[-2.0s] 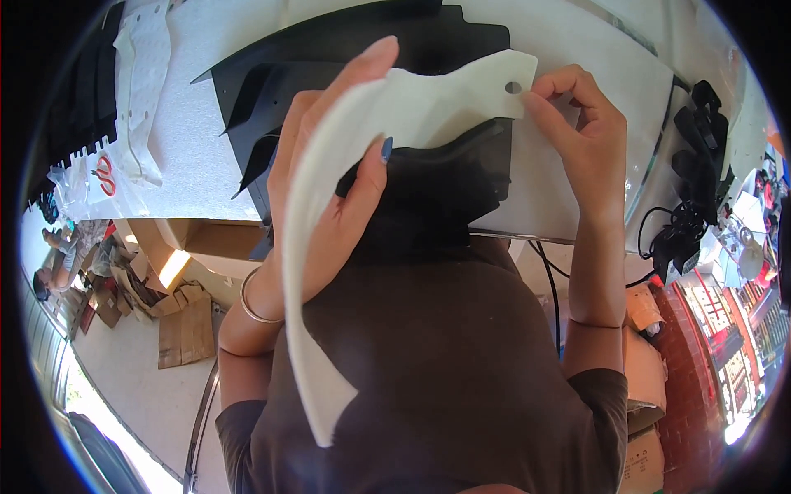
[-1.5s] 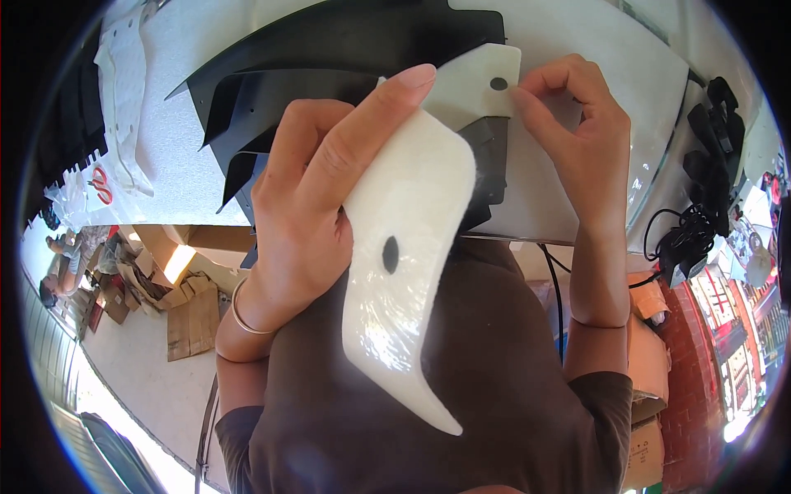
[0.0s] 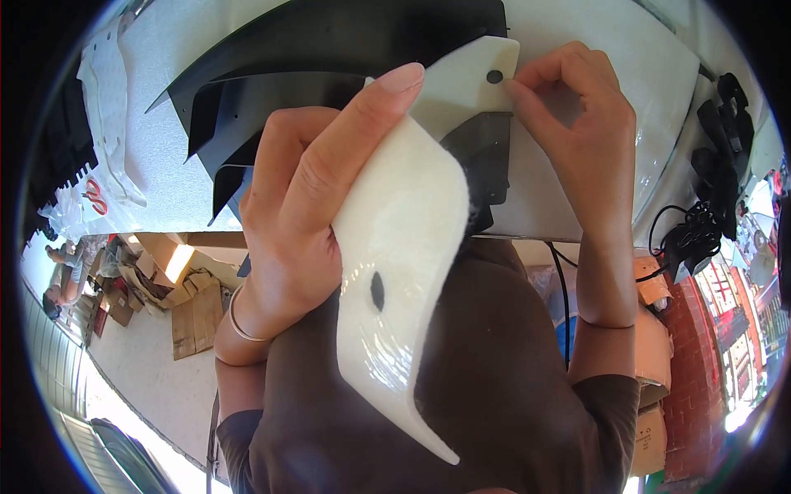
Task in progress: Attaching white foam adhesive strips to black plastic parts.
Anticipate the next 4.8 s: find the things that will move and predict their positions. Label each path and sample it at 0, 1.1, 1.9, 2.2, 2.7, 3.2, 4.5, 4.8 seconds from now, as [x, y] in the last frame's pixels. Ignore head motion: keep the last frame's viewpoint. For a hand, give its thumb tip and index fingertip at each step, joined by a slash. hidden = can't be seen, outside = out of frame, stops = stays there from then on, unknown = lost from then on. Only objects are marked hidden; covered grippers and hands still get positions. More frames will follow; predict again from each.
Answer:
white zigzag foam strip: [408, 154] [285, 123] [261, 114] [215, 137] [218, 129] [243, 112] [246, 112] [271, 99]
left hand: [371, 174]/[390, 93] [300, 168]/[299, 106] [276, 151]/[199, 102] [195, 273]/[177, 234] [182, 168]/[173, 167] [213, 165]/[206, 162] [254, 197]/[244, 173] [254, 201]/[241, 182]
right hand: [520, 89]/[533, 87] [479, 116]/[469, 98] [412, 190]/[440, 137] [377, 211]/[393, 138] [343, 201]/[346, 113] [356, 209]/[346, 116] [288, 155]/[324, 126] [358, 183]/[392, 112]

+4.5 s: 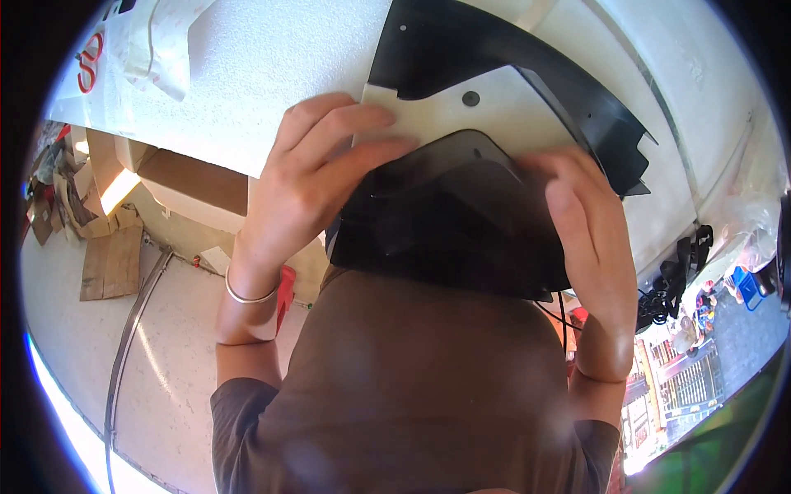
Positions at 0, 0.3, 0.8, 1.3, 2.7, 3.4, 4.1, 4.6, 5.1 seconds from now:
white zigzag foam strip: [513, 114] [516, 114] [450, 114] [438, 107] [494, 156] [496, 162] stops
black ribbed plastic panel: [482, 148] [482, 148] [471, 145] [428, 163] [512, 125] stops
sheet of die-cut foam strips: hidden hidden hidden hidden hidden hidden hidden [676, 15] outside
left hand: [361, 167]/[395, 141] [346, 169]/[365, 145] [357, 168]/[368, 129] [351, 165]/[336, 132] [321, 126]/[321, 99] [394, 8]/outside unknown
right hand: [539, 187]/[534, 168] [535, 225]/[567, 184] [454, 168]/[472, 103] [483, 128]/[450, 79] [595, 218]/[596, 198] unknown

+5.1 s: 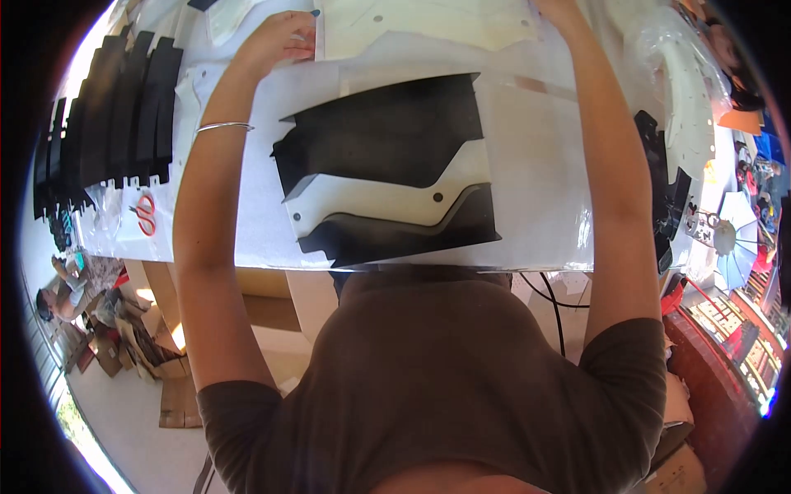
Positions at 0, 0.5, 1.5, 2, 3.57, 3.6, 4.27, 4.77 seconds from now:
sheet of die-cut foam strips: [426, 19] [392, 50] outside outside outside outside hidden hidden
sheet of die-cut foam strips: hidden hidden [658, 39] [607, 38] outside outside [428, 11] [428, 11]
left hand: [311, 17]/[315, 25] [318, 26]/[322, 36] [291, 27]/[290, 25] outside [351, 17]/[360, 12] [352, 15]/[361, 9] [363, 19]/[369, 15] [466, 100]/[449, 49]
right hand: outside [335, 34]/[359, 24] [697, 128]/[694, 123] outside outside [364, 26]/[395, 13] outside [703, 34]/outside

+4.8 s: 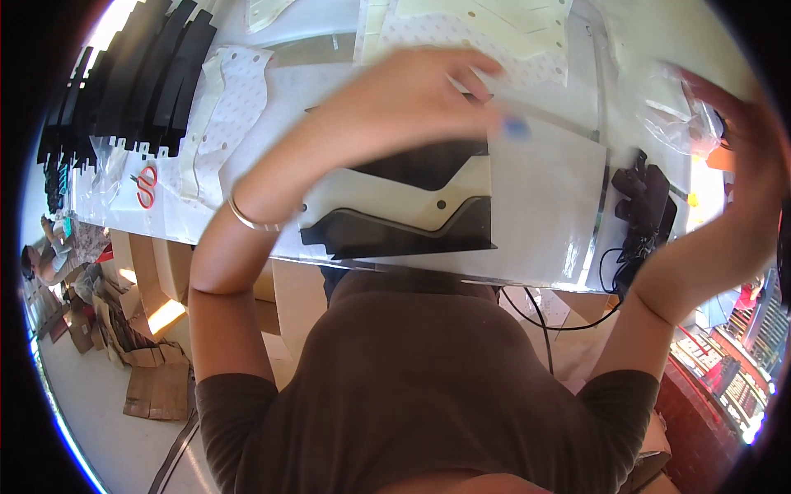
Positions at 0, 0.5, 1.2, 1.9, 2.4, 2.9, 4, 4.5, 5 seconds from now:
wide white wavy foam strip: [698, 43] [341, 163] [376, 187] [376, 195] [379, 196] [379, 195] [382, 190] [374, 186] [370, 169]
left hand: [487, 113]/[475, 71] [340, 186]/[346, 167] [390, 204]/[384, 192] [388, 209]/[381, 198] [390, 211]/[381, 201] [390, 209]/[383, 200] [394, 211]/[385, 208] [389, 212]/[349, 214] [293, 165]/[288, 159]
right hand: [681, 66]/[645, 37] [476, 196]/[472, 181] [490, 213]/[499, 211] [483, 218]/[493, 213] [485, 217]/[493, 212] [486, 217]/[493, 211] [496, 192]/[507, 183] [466, 212]/[469, 197] [397, 217]/[384, 187]

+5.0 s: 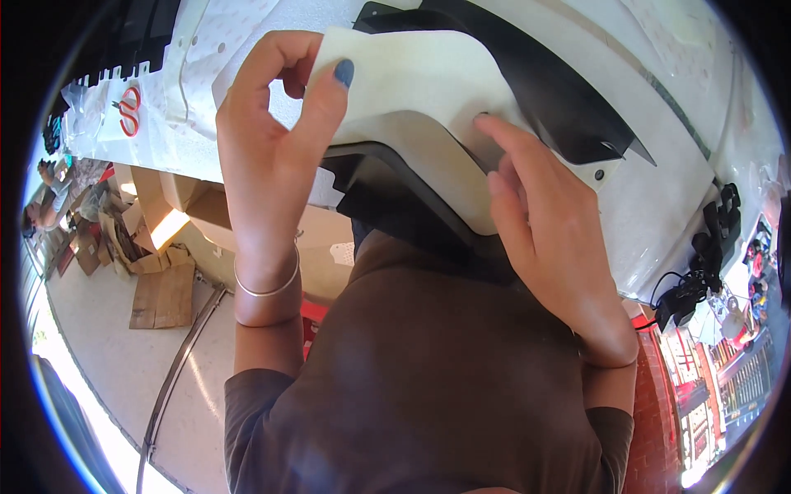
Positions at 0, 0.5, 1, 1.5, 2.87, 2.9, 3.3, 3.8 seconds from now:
wide white wavy foam strip: [476, 105] [468, 84] [464, 78] stops
left hand: [338, 74]/[328, 63] [351, 44]/[342, 36] [342, 33]/[338, 25] [347, 52]/[344, 42] [385, 100]/[418, 78] [385, 103]/[418, 78] [379, 161]/[382, 117] [353, 145]/[335, 118]
right hand: [496, 185]/[489, 137] [475, 161]/[483, 105] [458, 167]/[481, 96] [439, 169]/[475, 95] [448, 169]/[485, 93] [458, 182]/[495, 105] [409, 177]/[443, 91] [383, 146]/[392, 111]

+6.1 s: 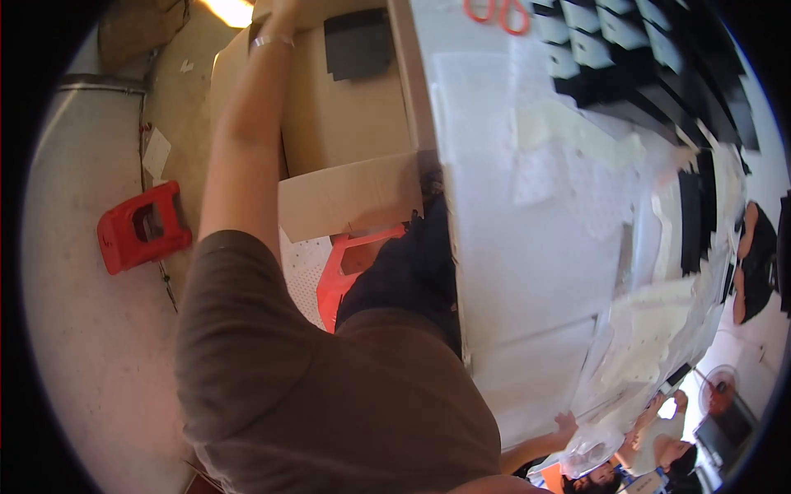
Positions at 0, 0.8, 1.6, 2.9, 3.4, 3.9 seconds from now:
black ribbed plastic panel: [358, 44] [331, 31] [545, 358] [484, 336] stops
white wavy foam strip: hidden hidden hidden [610, 338] [601, 443] [600, 394]
left hand: outside [291, 65]/[296, 67] [516, 344]/[529, 366] [607, 292]/[616, 305] [611, 317]/[616, 311] [570, 432]/[579, 417]
right hand: [572, 423]/[568, 410] [595, 430]/[586, 420] [545, 435]/[552, 413] [621, 289]/[624, 286] outside/[598, 487] [617, 487]/[619, 466]

